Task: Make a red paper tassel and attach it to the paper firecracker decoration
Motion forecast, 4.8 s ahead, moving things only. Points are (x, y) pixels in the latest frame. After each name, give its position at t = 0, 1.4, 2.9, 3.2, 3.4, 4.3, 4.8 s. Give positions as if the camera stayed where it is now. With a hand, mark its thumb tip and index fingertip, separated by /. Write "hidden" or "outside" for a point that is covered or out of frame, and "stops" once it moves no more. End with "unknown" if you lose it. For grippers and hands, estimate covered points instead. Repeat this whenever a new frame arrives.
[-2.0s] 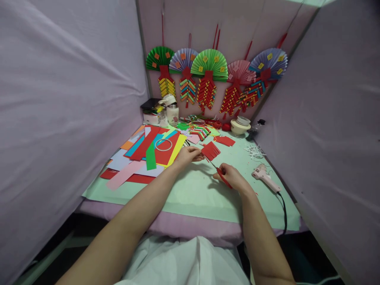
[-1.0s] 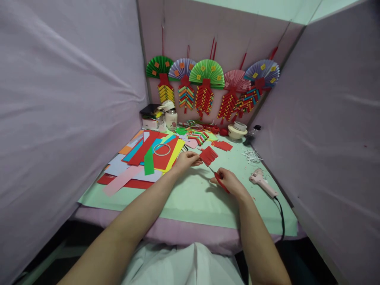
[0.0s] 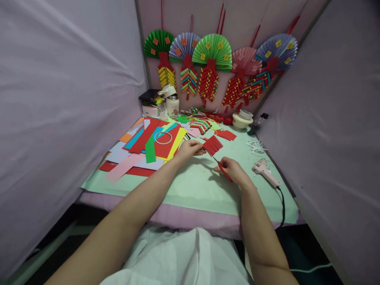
red fringed paper piece: (213, 146) (204, 142) (205, 164) (207, 166) (202, 164) (205, 168) (205, 168)
red-handled scissors: (220, 165) (225, 152) stops
thin white tape roll: (163, 138) (163, 138) (163, 138) (167, 134) (186, 129) (208, 144) (207, 145)
left hand: (205, 144)/(204, 147) (196, 138)/(194, 137) (171, 141)/(169, 138) (173, 133)/(173, 134) (188, 134)/(188, 135) (204, 146)/(206, 136) (205, 146)/(205, 143)
right hand: (214, 167)/(221, 169) (227, 157)/(230, 159) (213, 163)/(217, 167) (214, 160)/(216, 160) (205, 167)/(204, 164) (218, 148)/(215, 145) (216, 148)/(213, 146)

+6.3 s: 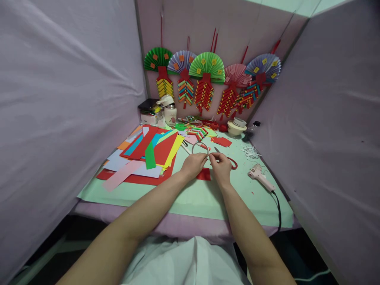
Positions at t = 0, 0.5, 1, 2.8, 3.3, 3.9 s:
thin white tape roll: (200, 151) (201, 157) (190, 156) (189, 175) stops
left hand: (207, 159)/(207, 160) (205, 156)/(207, 155) (195, 149)/(197, 151) (203, 166)/(198, 167) stops
right hand: (212, 155)/(210, 155) (213, 154)/(212, 156) (203, 178)/(197, 177) (209, 168)/(210, 172) stops

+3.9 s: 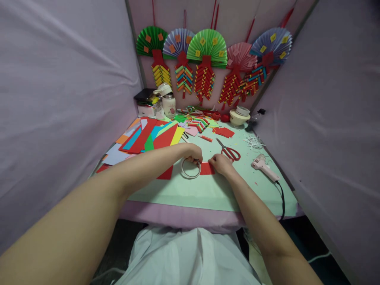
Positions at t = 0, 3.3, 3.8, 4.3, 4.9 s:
red-handled scissors: (227, 150) (218, 174) (217, 173) (215, 173) (233, 156)
thin white tape roll: (191, 167) (189, 167) (186, 161) (184, 155) (190, 155)
right hand: (211, 160)/(213, 166) (220, 177)/(222, 173) (219, 177)/(222, 176) (219, 178)/(221, 176) (234, 161)/(237, 162)

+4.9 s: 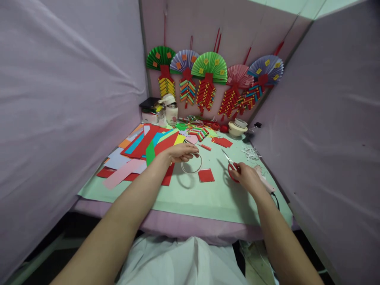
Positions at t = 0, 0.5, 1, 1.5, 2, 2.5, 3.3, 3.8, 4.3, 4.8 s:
red fringed paper piece: (206, 176) (206, 176) (205, 176) (206, 169) (205, 165) (206, 165) (209, 162) (204, 168) (202, 172) (202, 173)
red-handled scissors: (232, 165) (225, 161) stops
thin white tape roll: (191, 162) (188, 164) (175, 155) (164, 147) stops
right hand: (232, 170)/(235, 172) (212, 162)/(213, 157) (207, 167)/(212, 166) (209, 161)/(213, 162) (213, 160)/(209, 160) (214, 159)/(210, 159) (219, 159)/(215, 158) (212, 161)/(210, 159) (209, 164)/(207, 163) (209, 164)/(206, 164)

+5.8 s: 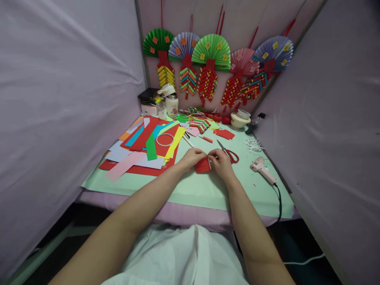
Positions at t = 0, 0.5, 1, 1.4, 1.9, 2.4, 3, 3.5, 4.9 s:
red fringed paper piece: (203, 165) (201, 155) (201, 158) (202, 154) (202, 157) (203, 159) (205, 153) (204, 154) (205, 166)
left hand: (207, 156)/(207, 158) (202, 151)/(201, 153) (201, 150)/(200, 150) (199, 145)/(198, 144) (189, 140)/(186, 137) (189, 141)/(186, 138) (204, 144)/(203, 147) (206, 152)/(205, 152) (204, 160)/(209, 157)
right hand: (211, 156)/(209, 157) (226, 149)/(225, 150) (255, 131)/(255, 132) (205, 154)/(211, 151) (209, 156)/(213, 152) (209, 157)/(212, 153) (213, 152)/(216, 150) (238, 159)/(241, 156) (251, 174)/(246, 179)

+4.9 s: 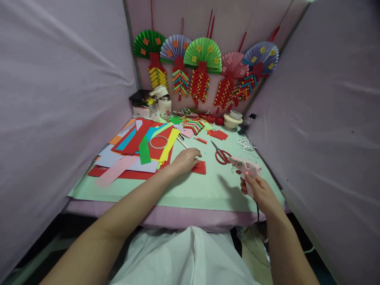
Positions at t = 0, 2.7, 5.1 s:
red fringed paper piece: (199, 168) hidden (199, 160)
pink hot glue gun: (248, 170) (218, 177) (255, 155)
right hand: (244, 174)/(240, 179) (220, 180)/(223, 191) (201, 156)/(197, 156)

